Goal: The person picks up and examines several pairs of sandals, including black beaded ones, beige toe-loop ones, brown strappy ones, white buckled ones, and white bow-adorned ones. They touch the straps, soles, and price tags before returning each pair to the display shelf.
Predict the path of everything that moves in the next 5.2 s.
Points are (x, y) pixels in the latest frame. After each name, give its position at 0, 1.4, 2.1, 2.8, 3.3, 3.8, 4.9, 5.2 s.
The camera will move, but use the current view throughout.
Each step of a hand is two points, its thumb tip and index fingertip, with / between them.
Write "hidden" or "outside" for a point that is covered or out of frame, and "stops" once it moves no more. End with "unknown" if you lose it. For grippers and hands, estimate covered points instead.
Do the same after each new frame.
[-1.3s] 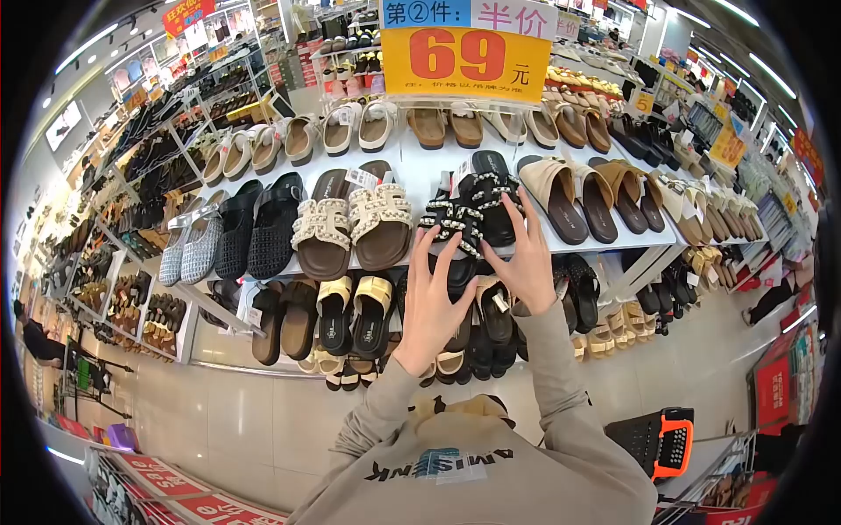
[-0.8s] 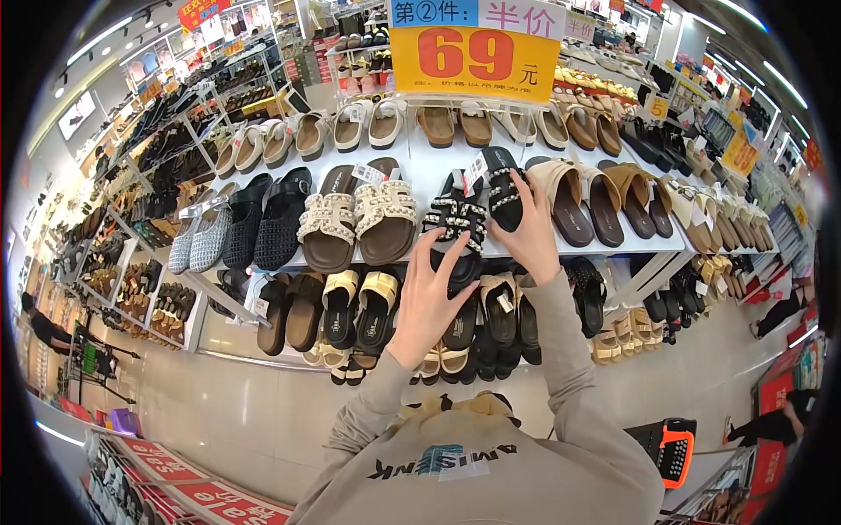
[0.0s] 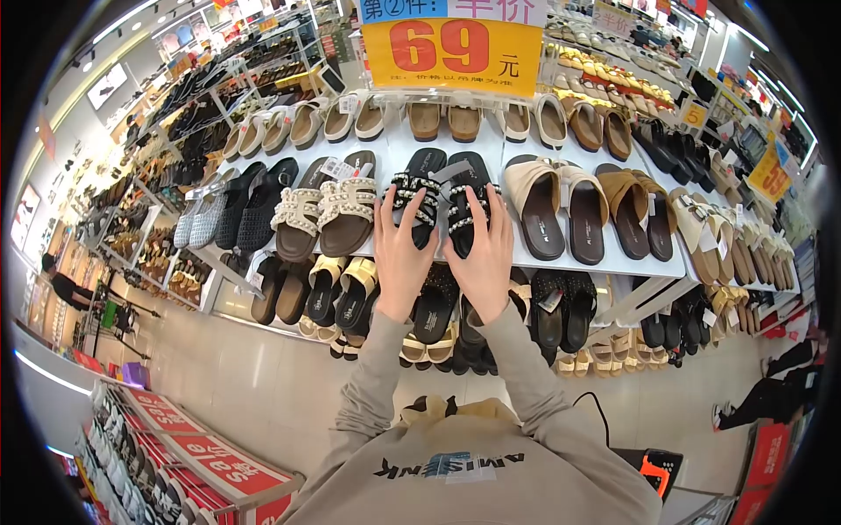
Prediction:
beige toe-loop sandal with tag: (535, 205) (545, 192) (541, 320) (515, 290) (523, 284) (528, 290) (606, 303) (632, 319)
left hand: (435, 229)/(425, 191) (559, 191)/(542, 165) (431, 255)/(517, 273) (546, 308)/(527, 273) (537, 302)/(527, 268) (521, 280)/(539, 287) (591, 249)/(632, 266) (603, 204)/(585, 192)
right hand: (456, 238)/(477, 189) (556, 345)/(581, 312) (600, 341)/(606, 278) (525, 395)/(605, 331) (528, 378)/(589, 329) (502, 378)/(574, 315) (579, 367)/(656, 338) (606, 371)/(669, 351)

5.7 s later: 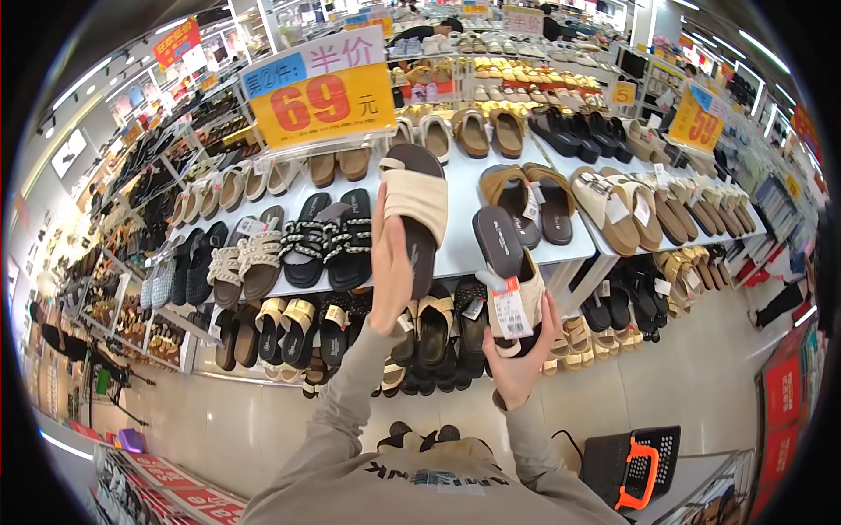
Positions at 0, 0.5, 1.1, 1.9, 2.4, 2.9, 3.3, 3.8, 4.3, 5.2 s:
beige toe-loop sandal with tag: (509, 281) (449, 224) (454, 223) (454, 223) (454, 223) (454, 223) (454, 223) (454, 223) (454, 223) (464, 228)
beige toe-loop sandal: (414, 214) (356, 280) (466, 318) (412, 354) (410, 347) (428, 332) (422, 267) (408, 239) stops
left hand: (394, 216)/(393, 188) (306, 302)/(324, 264) (419, 352)/(428, 306) (339, 267)/(369, 267) (338, 266)/(367, 268) (374, 272)/(419, 272) (370, 364)/(394, 350) (322, 347)/(352, 343) (351, 352)/(358, 325) (433, 249)/(426, 251)
right hand: (495, 332)/(549, 296) (444, 248)/(465, 205) (523, 268)/(489, 228) (428, 426)/(490, 380) (438, 423)/(495, 370) (449, 395)/(431, 396) (440, 307)/(427, 319) (425, 308)/(425, 296) (460, 259)/(468, 237) (461, 267)/(487, 220)

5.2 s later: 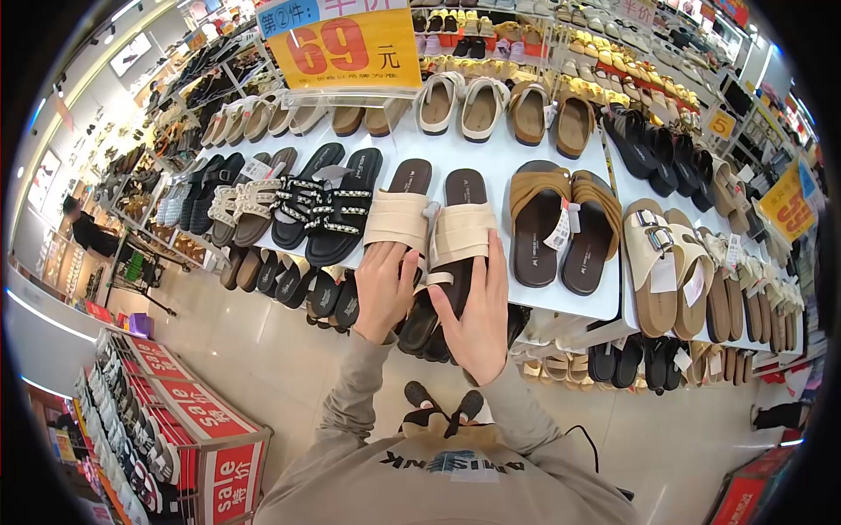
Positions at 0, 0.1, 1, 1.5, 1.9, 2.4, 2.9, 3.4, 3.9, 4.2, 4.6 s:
beige toe-loop sandal with tag: (463, 236) (464, 230) (449, 214) (459, 224) stops
brown strappy sandal with tag: (537, 220) (537, 220) (537, 220) (537, 220) (538, 210) (510, 204) (551, 305) (553, 318) (532, 322) (525, 340) (525, 348)
left hand: (415, 251)/(411, 249) (418, 247)/(411, 243) (400, 279)/(394, 237) (460, 334)/(458, 287) (562, 219)/(545, 201) (495, 224)/(499, 192) (485, 315)/(530, 282) (553, 409)/(530, 332) (522, 401)/(505, 348) (528, 411)/(505, 373) (528, 418)/(500, 381)
right hand: (432, 289)/(487, 240) (433, 280)/(488, 233) (417, 271)/(442, 234) (509, 348)/(544, 308) (606, 379)/(630, 339) (600, 375)/(618, 332) (633, 241)/(574, 212) (635, 261)/(585, 236) (614, 259)/(558, 239) (604, 272)/(544, 267) (599, 282)/(555, 285)

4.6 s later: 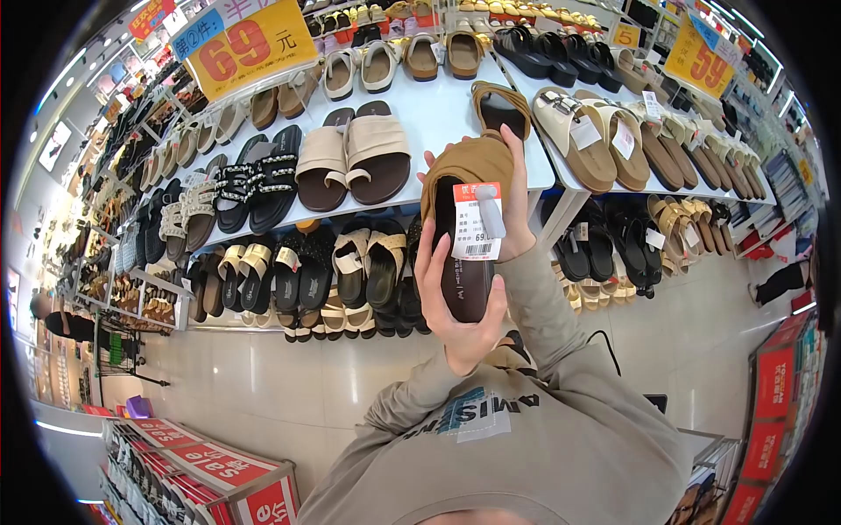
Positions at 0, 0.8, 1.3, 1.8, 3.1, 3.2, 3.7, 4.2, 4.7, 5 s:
brown strappy sandal with tag: (467, 217) (460, 243) (482, 268) (565, 242) (518, 148) (514, 143) (512, 136) stops
brown strappy sandal: (501, 110) (501, 110) (501, 110) (501, 110) (403, 164) (397, 167) (506, 232) (479, 273) (515, 256) (502, 262)
left hand: (498, 281)/(444, 234) (380, 267)/(386, 230) (383, 241)/(402, 214) (453, 187)/(522, 161) (400, 245)/(341, 192) (395, 259)/(344, 212) (482, 308)/(466, 269) (488, 348)/(471, 297) (495, 327)/(480, 282) (483, 313)/(454, 259)
right hand: (507, 129)/(467, 145) (542, 219)/(533, 184) (486, 337)/(570, 257) (610, 318)/(613, 255) (513, 183)/(565, 153) (506, 184)/(562, 152) (575, 187)/(548, 142) (539, 285)/(520, 174) (592, 252)/(587, 175) (560, 277)/(581, 179)

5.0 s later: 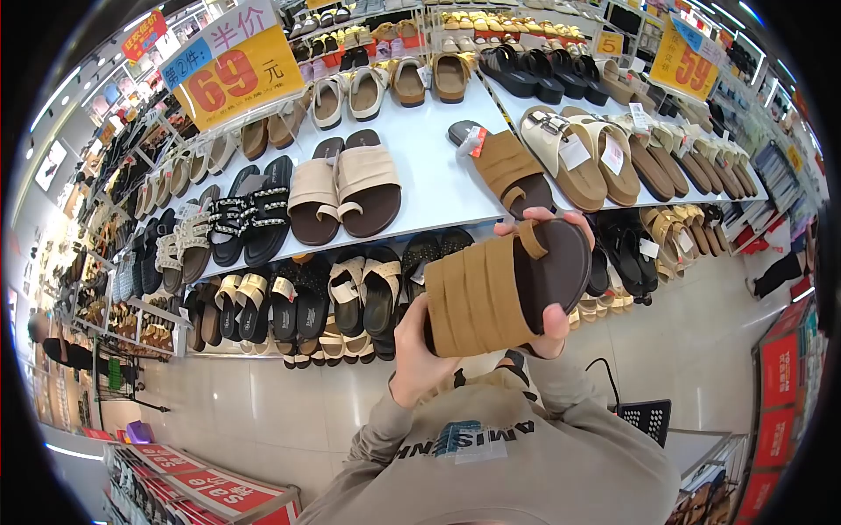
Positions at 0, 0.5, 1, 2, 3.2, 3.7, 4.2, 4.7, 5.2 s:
brown strappy sandal: (495, 291) (507, 288) (484, 227) (429, 163) (436, 161) stops
white buckled sandal: (562, 156) (562, 156) (562, 156) (562, 156) (562, 156) (565, 155) (564, 155) (617, 197) (680, 221)
left hand: (479, 341)/(448, 289) (475, 326)/(449, 261) (436, 220)/(423, 169) (465, 211)/(454, 179) (580, 229)/(574, 191) (593, 170)/(568, 152) (591, 158)/(567, 152) (625, 242)/(594, 217) (694, 305)/(629, 270)
right hand: (552, 310)/(571, 206) (588, 316)/(592, 212) (473, 283)/(541, 246) (510, 216)/(529, 187) (583, 231)/(608, 199) (626, 250)/(638, 212) (646, 272)/(649, 235) (698, 204)/(675, 161) (722, 173)/(683, 149)

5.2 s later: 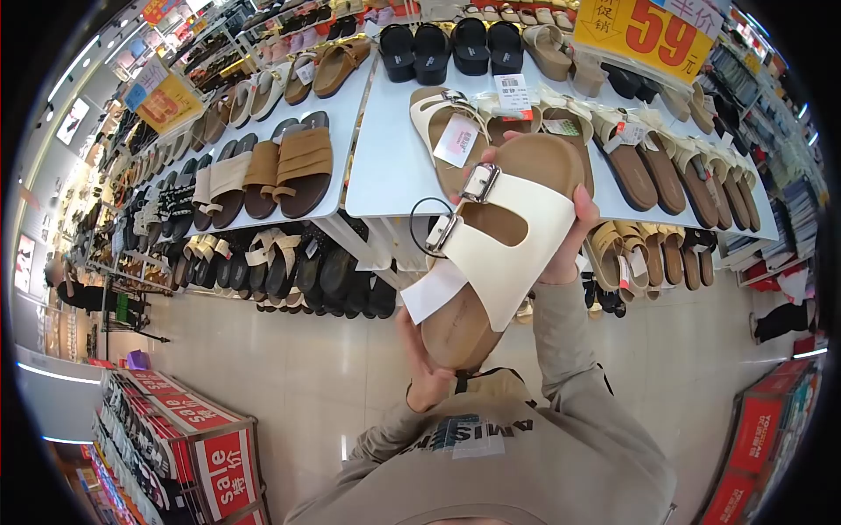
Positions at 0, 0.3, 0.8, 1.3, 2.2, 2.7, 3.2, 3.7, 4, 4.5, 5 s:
white buckled sandal: (499, 247) (449, 248) (421, 267) (412, 252) (394, 265) (358, 198) (311, 151) (288, 143) (286, 140) (337, 124) (337, 124)
white buckled sandal: (447, 133) (447, 133) (447, 133) (447, 133) (447, 133) (447, 133) (447, 133) (441, 136) (436, 137) (456, 143) (414, 230)
left hand: (444, 370)/(407, 294) (367, 314)/(342, 265) (412, 321)/(308, 238) (399, 279)/(313, 213) (322, 215)/(345, 180) (351, 161)/(363, 152) (349, 234)/(336, 184) (375, 216)/(339, 152) (377, 217)/(338, 158) (397, 205)/(362, 151) (317, 157)/(361, 127)
right hand: (584, 181)/(507, 139) (571, 238)/(525, 153) (557, 249)/(509, 207) (551, 256)/(505, 212) (482, 339)/(512, 276) (400, 275)/(446, 239) (357, 217)/(390, 180) (428, 178)/(472, 146) (419, 178)/(468, 135) (458, 213)/(529, 161) (426, 325)/(483, 273)

